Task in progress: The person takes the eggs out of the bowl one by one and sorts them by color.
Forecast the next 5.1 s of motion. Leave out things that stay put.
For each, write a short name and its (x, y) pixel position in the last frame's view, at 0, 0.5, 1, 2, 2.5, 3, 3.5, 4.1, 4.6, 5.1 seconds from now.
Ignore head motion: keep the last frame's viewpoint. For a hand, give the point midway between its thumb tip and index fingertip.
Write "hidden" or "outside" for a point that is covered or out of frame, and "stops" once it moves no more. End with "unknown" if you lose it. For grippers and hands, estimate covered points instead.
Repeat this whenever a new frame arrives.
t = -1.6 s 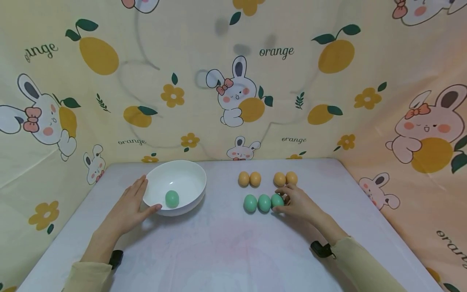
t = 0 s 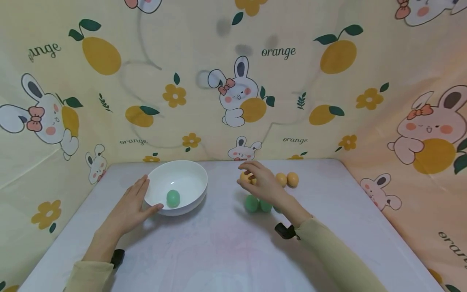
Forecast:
green egg: (173, 199) (173, 199) (173, 199) (173, 199) (173, 198) (172, 196) (169, 190) (171, 182) (179, 181) (191, 177)
right hand: (243, 175) (217, 173) (193, 179) (176, 194) (176, 197) (175, 196) (173, 190) (176, 182) (184, 182) (197, 178)

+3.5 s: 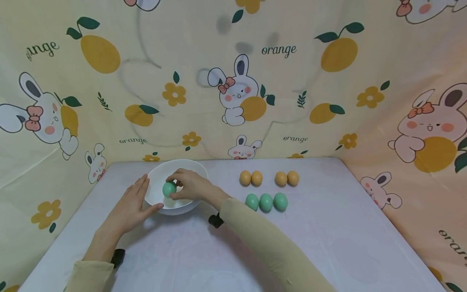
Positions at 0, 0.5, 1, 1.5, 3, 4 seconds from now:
green egg: (169, 190) (171, 181) (179, 180) (191, 176) (260, 183) (296, 188)
right hand: (173, 189) (176, 182) (184, 181) (197, 177) (266, 183) (301, 190)

